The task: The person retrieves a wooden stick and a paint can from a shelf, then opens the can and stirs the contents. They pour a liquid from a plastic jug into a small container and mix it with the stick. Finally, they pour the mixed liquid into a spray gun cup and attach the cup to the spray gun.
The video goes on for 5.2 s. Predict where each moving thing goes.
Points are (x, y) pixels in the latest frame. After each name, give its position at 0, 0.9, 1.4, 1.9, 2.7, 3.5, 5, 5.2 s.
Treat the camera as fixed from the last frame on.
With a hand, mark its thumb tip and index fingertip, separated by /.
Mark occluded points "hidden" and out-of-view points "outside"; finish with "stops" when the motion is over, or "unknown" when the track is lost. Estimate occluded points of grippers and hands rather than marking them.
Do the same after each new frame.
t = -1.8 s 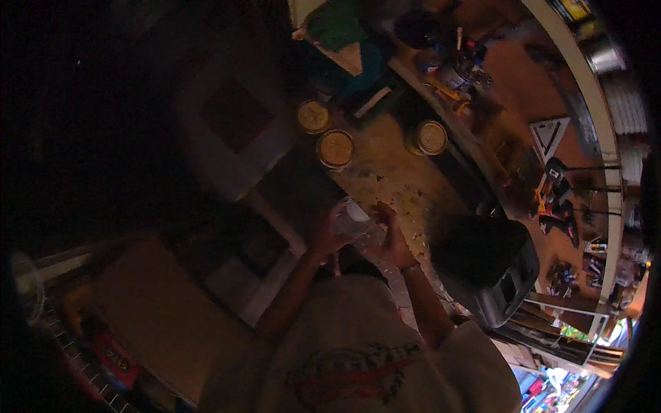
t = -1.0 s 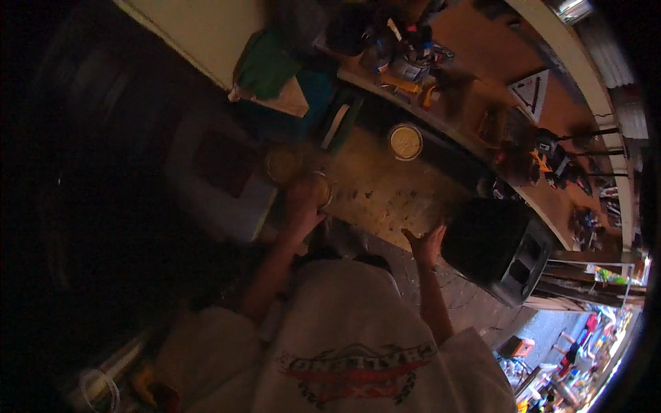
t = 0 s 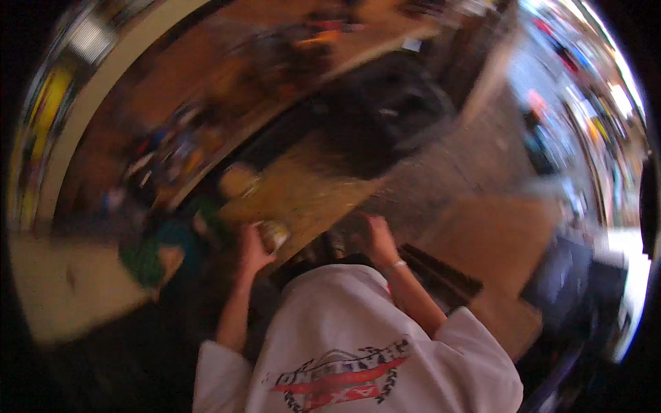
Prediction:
yellow-labelled paint can: (272, 235) (287, 251) outside stops
round gold paint can lid: (268, 235) (251, 204) hidden hidden hidden hidden hidden hidden
left hand: (276, 255)/(259, 223) (250, 218)/(252, 189) (378, 284)/(392, 278) (440, 408)/(448, 412) (463, 404)/(464, 410) (463, 402)/(467, 409) (463, 398)/(463, 405) (462, 400)/(461, 404)
right hand: (355, 235)/(364, 216) outside outside outside outside outside outside outside

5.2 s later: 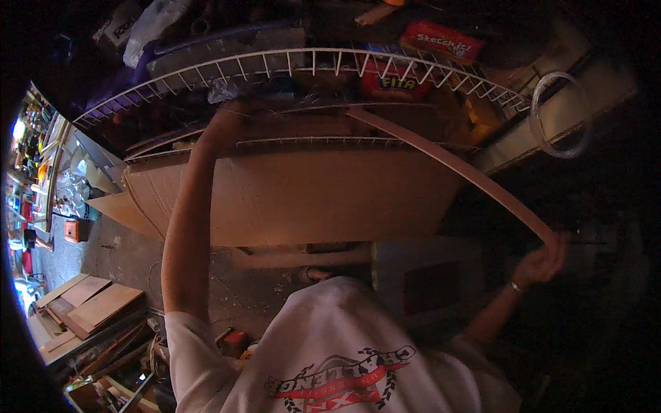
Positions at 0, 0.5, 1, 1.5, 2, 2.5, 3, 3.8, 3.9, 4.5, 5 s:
flat wooden stick: (463, 169) (467, 221) (294, 322) (291, 312) (302, 300) (297, 282) (301, 288) (368, 286) (371, 277) (470, 220) (494, 188)
short wooden strip offcut: hidden hidden hidden hidden hidden hidden hidden (285, 288) (291, 277) (237, 213) (299, 105)
left hand: (264, 122)/(271, 111) (229, 248)/(202, 199) (273, 339)/(271, 336) (288, 316)/(277, 318) (308, 299)/(296, 309) (302, 283)/(294, 289) (302, 287)/(296, 294) (340, 306)/(319, 299) (347, 297)/(325, 290) (244, 206)/(255, 222) (363, 130)/(375, 117)
right hand: (547, 249)/(556, 234) (579, 296)/(591, 292) (396, 239)/(383, 232) (304, 307)/(308, 291) (311, 291)/(323, 282) (308, 273)/(320, 267) (304, 279)/(319, 273) (362, 302)/(361, 296) (366, 291)/(366, 285) (492, 203)/(480, 202) (545, 193)/(544, 169)

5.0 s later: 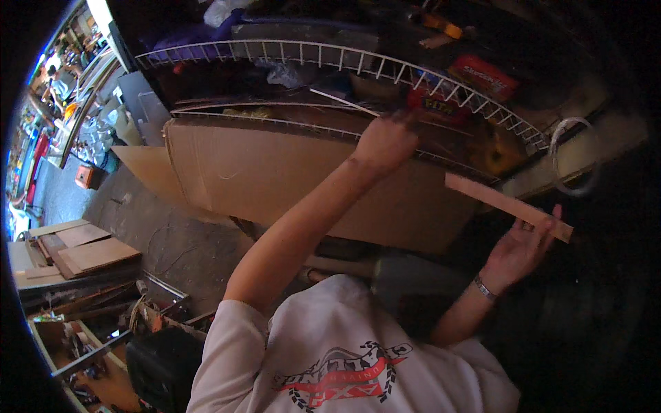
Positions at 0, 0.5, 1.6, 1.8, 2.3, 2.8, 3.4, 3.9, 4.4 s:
flat wooden stick: (510, 206) (405, 152) (225, 369) (215, 354) (226, 366) (211, 303) (494, 197) (503, 189) (480, 181)
short wooden strip offcut: (353, 105) hidden hidden hidden hidden hidden (389, 118) stops
left hand: (403, 141)/(415, 132) (318, 174)/(321, 174) (243, 376)/(245, 376) (274, 385)/(276, 381) (299, 396)/(299, 390) (245, 364)/(253, 364) (429, 102)/(425, 78) (458, 4)/outside outside
right hand: (552, 225)/(555, 206) (468, 182)/(472, 155) (238, 353)/(236, 353) (229, 340)/(233, 336) (238, 355)/(244, 349) (238, 301)/(243, 296) (458, 207)/(439, 181) (470, 198)/(464, 183) (450, 191)/(442, 185)

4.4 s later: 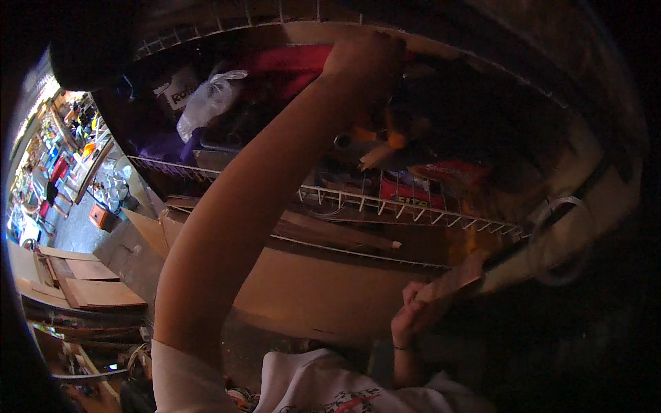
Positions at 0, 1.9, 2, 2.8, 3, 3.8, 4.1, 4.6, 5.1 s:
flat wooden stick: (449, 284) (224, 349) (223, 346) (186, 339) (183, 343) (138, 336) (129, 329) (121, 309) (95, 306)
small paint-stained rectangular scraper: hidden (229, 361) (226, 357) (175, 343) (182, 345) (124, 341) (113, 337) (91, 324) (87, 308)
left hand: (387, 70)/(383, 61) (214, 373)/(217, 363) (213, 372)/(216, 362) (174, 362)/(177, 354) (173, 363)/(176, 355) (128, 350)/(129, 343) (116, 345)/(119, 340) (95, 334)/(96, 329) (88, 318)/(89, 313)
right hand: (412, 300)/(410, 289) (276, 367)/(259, 356) (277, 365)/(261, 353) (213, 343)/(226, 349) (206, 344)/(219, 349) (148, 334)/(146, 333) (139, 328)/(137, 328) (129, 299)/(125, 299) (102, 298)/(100, 298)

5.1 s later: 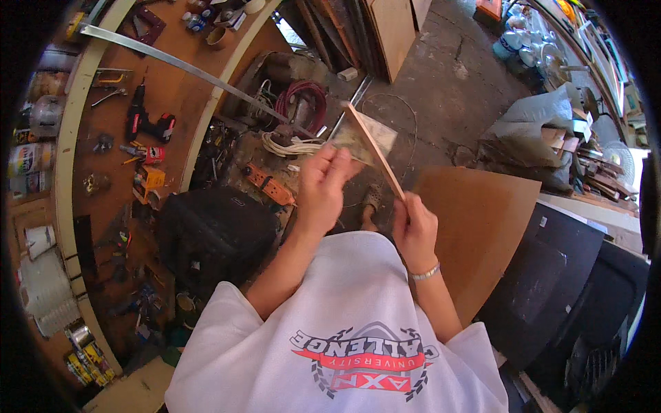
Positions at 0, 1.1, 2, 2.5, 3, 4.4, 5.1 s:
flat wooden stick: (377, 153) (322, 133) (372, 121) (348, 137) (370, 149) (297, 140) (258, 158)
small paint-stained rectangular scraper: (365, 138) (257, 135) (221, 127) (259, 151) (231, 160) (271, 142) (272, 317)
left hand: (340, 149)/(354, 144) (259, 144)/(274, 141) (230, 141)/(245, 130) (264, 162)/(280, 161) (242, 166)/(253, 156) (273, 163)/(285, 152) (281, 324)/(278, 320)
right hand: (397, 197)/(396, 194) (359, 178)/(359, 174) (383, 187)/(381, 181) (370, 193)/(367, 206) (378, 189)/(380, 206) (345, 157)/(358, 175) (307, 184)/(311, 183)

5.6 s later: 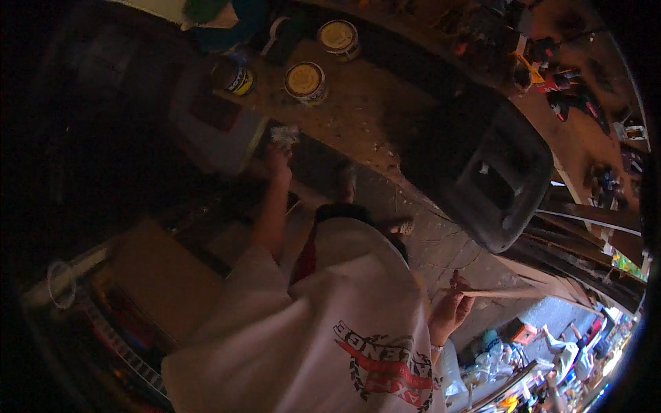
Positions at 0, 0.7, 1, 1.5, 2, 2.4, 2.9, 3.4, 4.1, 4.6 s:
clear plastic cup: hidden (372, 116) (372, 116) (372, 116) (372, 116) (372, 116) (372, 116) (373, 125) (344, 127) (349, 130)
round gold paint can lid: (305, 80) (306, 79) (312, 79) (314, 83) (313, 87) (277, 84) (278, 72) stops
flat wooden stick: (496, 293) (431, 204) (399, 175) (394, 150) (344, 179) (337, 190) hidden hidden hidden hidden
small paint-stained rectangular scraper: (284, 136) (278, 116) (275, 105) (269, 86) (269, 86) (269, 86) (269, 86) hidden hidden hidden
left hand: (276, 142)/(275, 138) (315, 99)/(292, 71) (313, 99)/(306, 62) (317, 107)/(309, 64) (319, 109)/(307, 70) (280, 99)/(278, 73) (276, 114)/(269, 105) (320, 118)/(309, 79) (303, 115)/(314, 65) (300, 115)/(325, 71)
right hand: (456, 288)/(455, 279) (405, 253)/(412, 238) (401, 248)/(401, 220) (334, 200)/(387, 171) (323, 186)/(336, 179) (324, 183)/(328, 181) (351, 178)/(358, 176) (380, 139)/(388, 137) (353, 129)/(362, 129) (363, 141)/(370, 142)

